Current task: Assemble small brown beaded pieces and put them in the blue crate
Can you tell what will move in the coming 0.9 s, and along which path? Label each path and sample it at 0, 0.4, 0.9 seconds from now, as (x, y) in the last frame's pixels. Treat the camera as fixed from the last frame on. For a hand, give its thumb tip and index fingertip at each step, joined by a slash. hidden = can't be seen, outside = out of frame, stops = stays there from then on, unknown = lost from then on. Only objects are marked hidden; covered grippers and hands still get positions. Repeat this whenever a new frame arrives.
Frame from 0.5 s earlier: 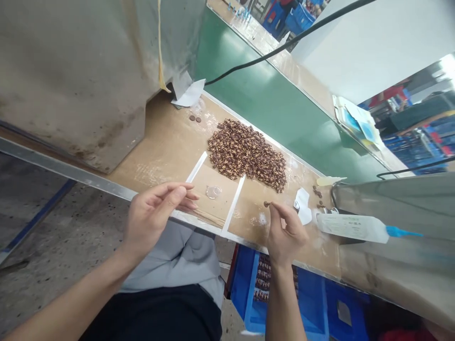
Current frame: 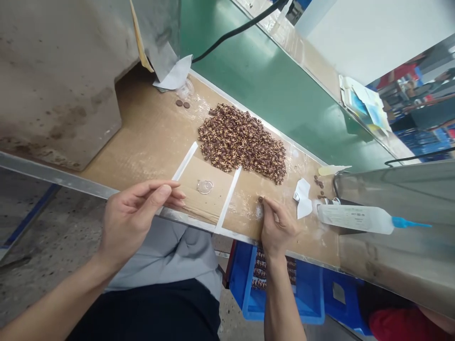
small brown beaded piece: (260, 200) (261, 215) (252, 243)
left hand: (171, 184)/(176, 187) (206, 218)/(209, 225) (241, 249)/(237, 267)
right hand: (266, 201)/(263, 199) (265, 216)/(264, 214) (254, 244)/(256, 245)

